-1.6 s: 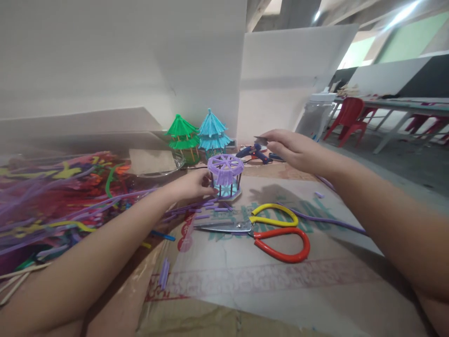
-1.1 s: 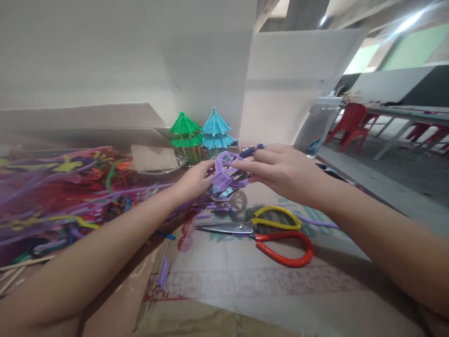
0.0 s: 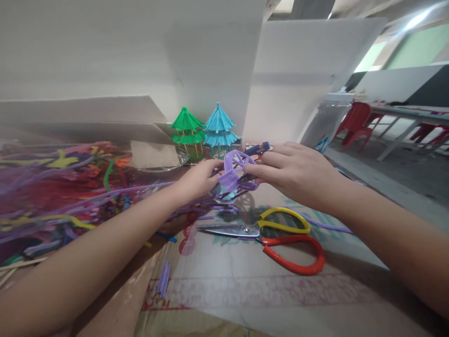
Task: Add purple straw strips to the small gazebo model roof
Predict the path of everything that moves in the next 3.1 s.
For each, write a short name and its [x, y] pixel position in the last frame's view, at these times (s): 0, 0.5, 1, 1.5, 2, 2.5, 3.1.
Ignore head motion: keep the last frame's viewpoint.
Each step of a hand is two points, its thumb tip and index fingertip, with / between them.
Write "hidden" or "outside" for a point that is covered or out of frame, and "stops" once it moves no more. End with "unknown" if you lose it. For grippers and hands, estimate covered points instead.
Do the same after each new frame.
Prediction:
purple gazebo model: [234, 174] [235, 175] [235, 174] [235, 174] [235, 175] [234, 175] [225, 175]
left hand: [225, 178]/[231, 169] [224, 178]/[231, 169] [224, 178]/[230, 170] [223, 178]/[231, 169] [225, 178]/[232, 169] [223, 178]/[230, 169] [220, 177]/[222, 166]
right hand: [261, 173]/[244, 169] [261, 173]/[243, 171] [257, 176]/[243, 169] [257, 178]/[243, 172] [261, 175]/[243, 173] [255, 181]/[246, 169] [254, 179]/[250, 167]

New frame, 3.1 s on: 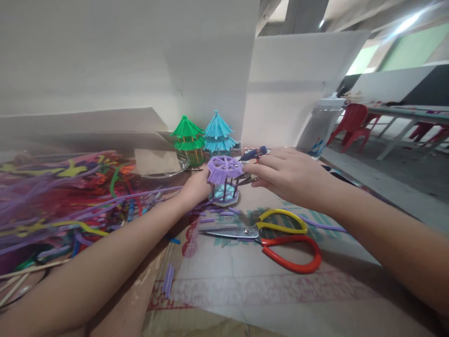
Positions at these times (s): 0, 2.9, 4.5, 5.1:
small thread snips: [248, 168] [272, 188] hidden hidden
dark blue glue gun: [254, 154] [257, 154] [277, 192] [277, 190]
left hand: [220, 181]/[222, 171] [220, 189]/[214, 196] [216, 187]/[219, 188] [216, 187]/[219, 187]
right hand: [251, 182]/[247, 171] [257, 164]/[256, 158] [262, 200]/[270, 200] [262, 199]/[271, 201]

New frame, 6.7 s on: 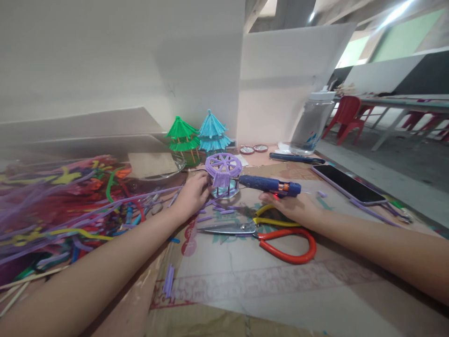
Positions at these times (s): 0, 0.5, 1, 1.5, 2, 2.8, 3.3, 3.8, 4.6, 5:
dark blue glue gun: [270, 185] [269, 186] [271, 182] [272, 183] [272, 183] [271, 140] [246, 150] stops
right hand: [255, 194]/[263, 197] [256, 194]/[260, 194] [259, 193]/[266, 196] [259, 192]/[268, 197] [260, 193]/[270, 196] [264, 146]/[260, 159] [244, 159]/[247, 156] [260, 165]/[261, 168] [239, 174]/[242, 176] [239, 177]/[242, 184]

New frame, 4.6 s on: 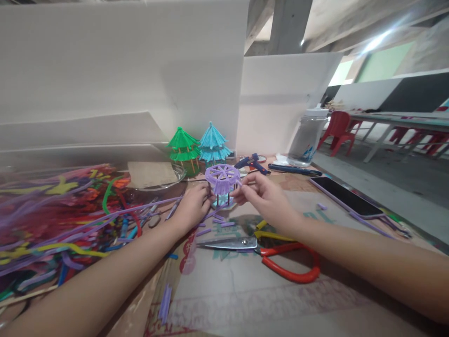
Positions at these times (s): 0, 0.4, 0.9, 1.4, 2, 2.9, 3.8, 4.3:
short purple strip: [239, 182] [239, 189] [235, 191] [234, 192] [236, 188] hidden hidden hidden
right hand: [241, 187]/[243, 189] [240, 189]/[243, 196] [234, 193]/[238, 201] [231, 196]/[236, 205] [241, 193]/[239, 184] [236, 199]/[235, 187] [240, 200]/[238, 185] [240, 201]/[237, 187]

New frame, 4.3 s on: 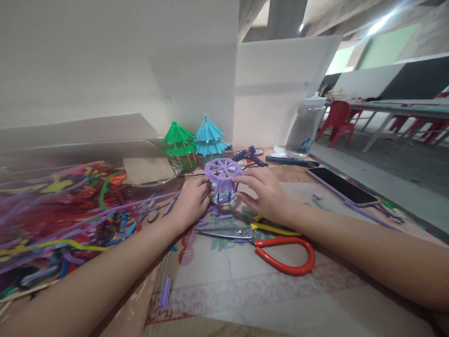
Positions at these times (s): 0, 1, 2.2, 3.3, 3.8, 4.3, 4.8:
right hand: [236, 193]/[233, 180] [236, 190]/[233, 188] [238, 189]/[232, 185] [246, 180]/[253, 187] [245, 193]/[243, 199] [245, 197]/[242, 203] [250, 178]/[246, 176]

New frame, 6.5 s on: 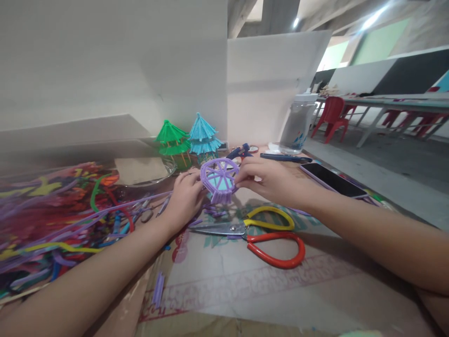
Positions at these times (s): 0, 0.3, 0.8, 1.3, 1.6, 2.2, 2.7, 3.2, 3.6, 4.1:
right hand: [238, 182]/[238, 187] [245, 164]/[250, 172] [243, 168]/[245, 166] [250, 150]/[250, 161] [253, 145]/[255, 156] [259, 171]/[266, 178] [231, 182]/[241, 194] [237, 182]/[240, 192] [243, 165]/[248, 171] [238, 182]/[230, 175]

